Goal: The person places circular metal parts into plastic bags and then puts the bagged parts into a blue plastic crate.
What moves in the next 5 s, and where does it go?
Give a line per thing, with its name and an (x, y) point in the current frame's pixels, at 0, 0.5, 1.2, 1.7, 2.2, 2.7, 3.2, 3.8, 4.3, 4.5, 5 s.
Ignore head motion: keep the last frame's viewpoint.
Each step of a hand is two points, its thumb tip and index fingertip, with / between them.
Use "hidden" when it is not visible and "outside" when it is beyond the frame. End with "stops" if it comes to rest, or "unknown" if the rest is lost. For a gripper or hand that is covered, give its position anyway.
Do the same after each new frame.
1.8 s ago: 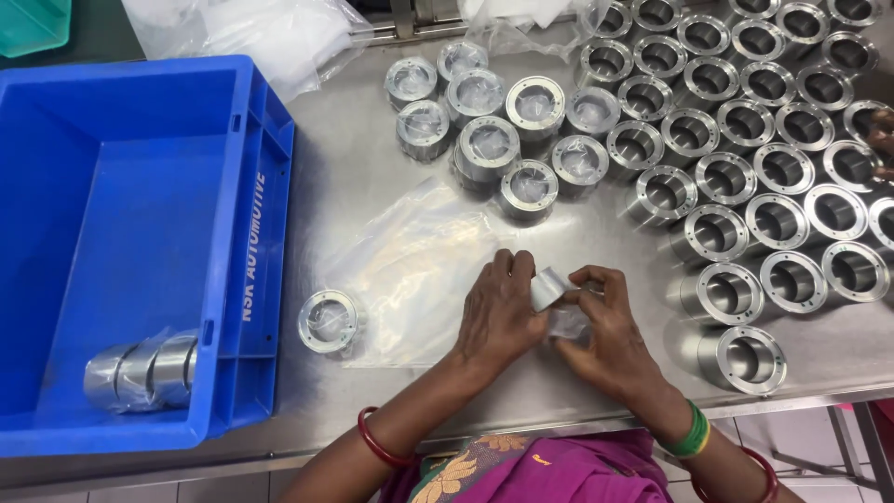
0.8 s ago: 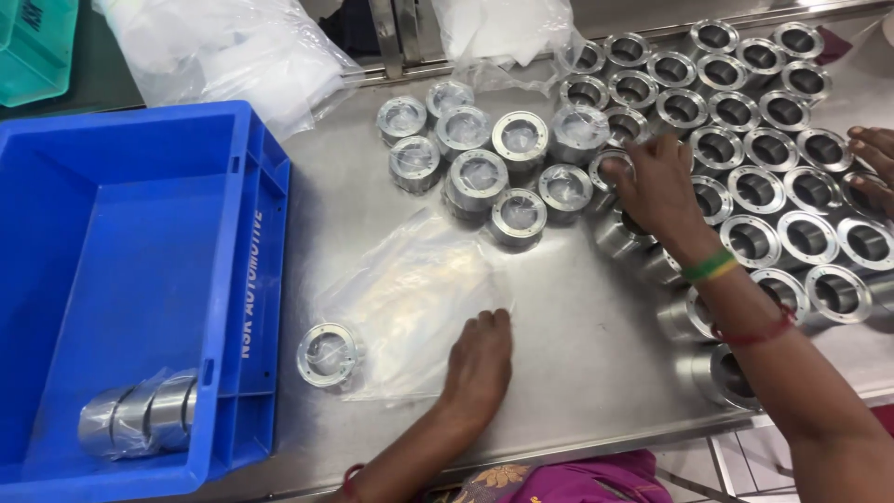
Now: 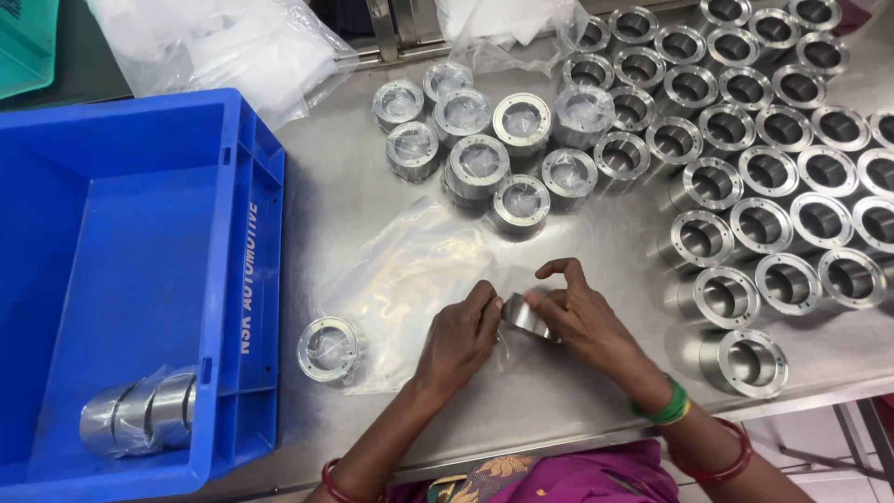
steel ring: (529, 316) (549, 314) (578, 276) (527, 195) stops
steel ring: (619, 158) (619, 158) (619, 158) (612, 154) (606, 151) (569, 320) (488, 305) (544, 307) (601, 231) (585, 160) (578, 162)
clear plastic bag: (468, 307) (565, 307) (578, 276) (528, 191) stops
clear plastic bag: hidden hidden hidden (434, 287) (439, 295) (453, 309) (498, 313) (556, 334) (602, 231) (585, 157) (578, 160)
clear plastic bag: hidden hidden hidden hidden hidden hidden hidden hidden hidden (427, 290) (473, 316)
left hand: (498, 298)/(490, 307) (564, 347)/(554, 297) (538, 334)/(509, 283) (477, 317)/(482, 307) (490, 328)/(489, 318) (516, 325)/(509, 321) (520, 308)/(511, 308) (545, 323)/(525, 295) (525, 306)/(497, 255) (488, 279)/(483, 263) (524, 346)/(508, 346)
right hand: (527, 298)/(551, 275) (552, 328)/(549, 306) (584, 261)/(582, 251) (561, 169)/(575, 145) (575, 165)/(620, 130) (544, 354)/(560, 280) (526, 336)/(538, 280) (552, 341)/(554, 337) (611, 217)/(609, 217) (600, 139)/(594, 147) (639, 234)/(691, 195)

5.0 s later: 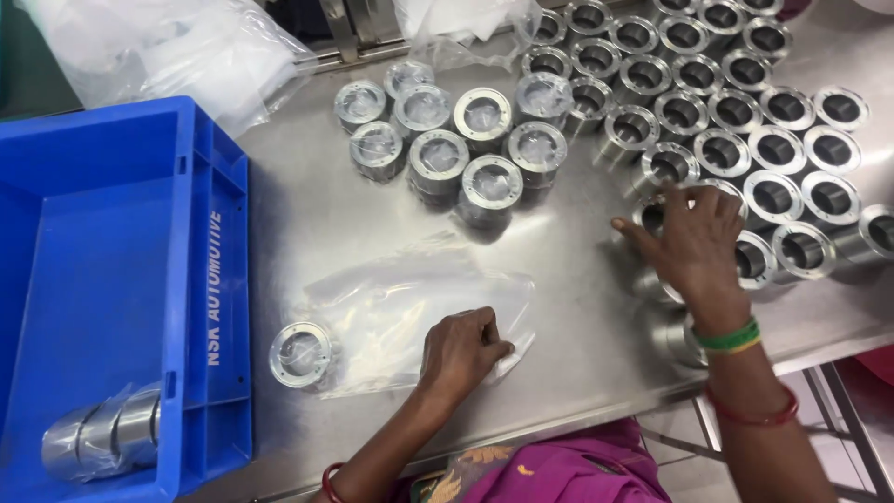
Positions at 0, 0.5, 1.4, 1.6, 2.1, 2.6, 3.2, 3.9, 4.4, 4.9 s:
steel ring: (654, 224) (562, 303) (508, 312) (461, 314) (523, 324) (604, 278) (591, 229) stops
steel ring: (666, 281) (666, 281) (666, 281) (666, 281) (666, 281) (666, 281) (679, 297) (553, 356) (506, 344) (547, 320)
clear plastic bag: (454, 319) (458, 334) (475, 326) (491, 314) (532, 332) (603, 282) (590, 211) stops
clear plastic bag: hidden hidden hidden hidden hidden (498, 350) (493, 339) (493, 349) (525, 334) (561, 340)
left hand: (507, 346)/(491, 346) (506, 317)/(504, 324) (495, 318)/(485, 321) (540, 313)/(530, 312) (510, 323)/(493, 300) (607, 413)/(585, 335) (530, 363)/(516, 361) (501, 325)/(504, 329) (588, 335)/(579, 334) (548, 340)/(529, 304)
right hand: (613, 228)/(660, 188) (539, 324)/(550, 264) (520, 284)/(534, 280) (505, 347)/(508, 283) (533, 337)/(527, 334) (597, 264)/(614, 242) (630, 321)/(654, 264) (535, 369)/(536, 292) (533, 342)/(562, 286) (579, 344)/(558, 325)

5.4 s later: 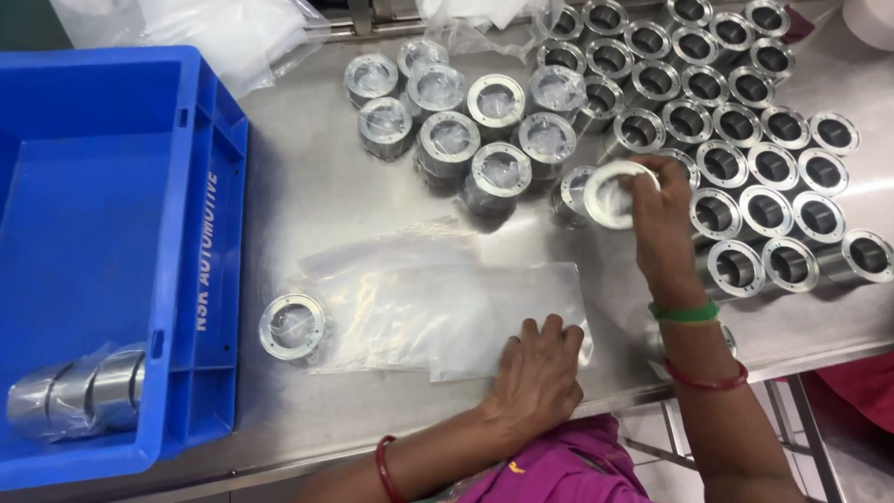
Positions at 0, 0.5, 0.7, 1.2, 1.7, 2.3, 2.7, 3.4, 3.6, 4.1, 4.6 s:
steel ring: (619, 194) (592, 182) stops
steel ring: (694, 344) (694, 344) (669, 336) (560, 293) (534, 309) (586, 295) (521, 237) stops
steel ring: (732, 268) (732, 268) (732, 268) (732, 268) (732, 268) (732, 268) (732, 268) (582, 337) (546, 321) (535, 319) (547, 304)
clear plastic bag: (619, 194) (594, 180) stops
clear plastic bag: (506, 316) (508, 310) (505, 308) (522, 307) (568, 316) (585, 295) (522, 234) stops
clear plastic bag: hidden hidden hidden hidden hidden (477, 318) (456, 318) (476, 320) (503, 326) (574, 315) (546, 302)
left hand: (566, 382)/(567, 343) (562, 339)/(551, 338) (566, 342)/(549, 334) (544, 296)/(530, 298) (517, 336)/(518, 270) (569, 369)/(553, 304) (519, 344)/(520, 322) (535, 327)/(533, 331) (527, 314)/(511, 313) (533, 346)/(530, 274) (564, 333)/(528, 289)
right hand: (635, 172)/(625, 164) (642, 311)/(660, 300) (634, 359)/(681, 302) (567, 278)/(583, 261) (560, 329)/(561, 327) (576, 271)/(603, 252) (558, 230)/(561, 217) (586, 344)/(582, 288) (544, 307)/(562, 289) (558, 328)/(551, 312) (527, 355)/(563, 282)

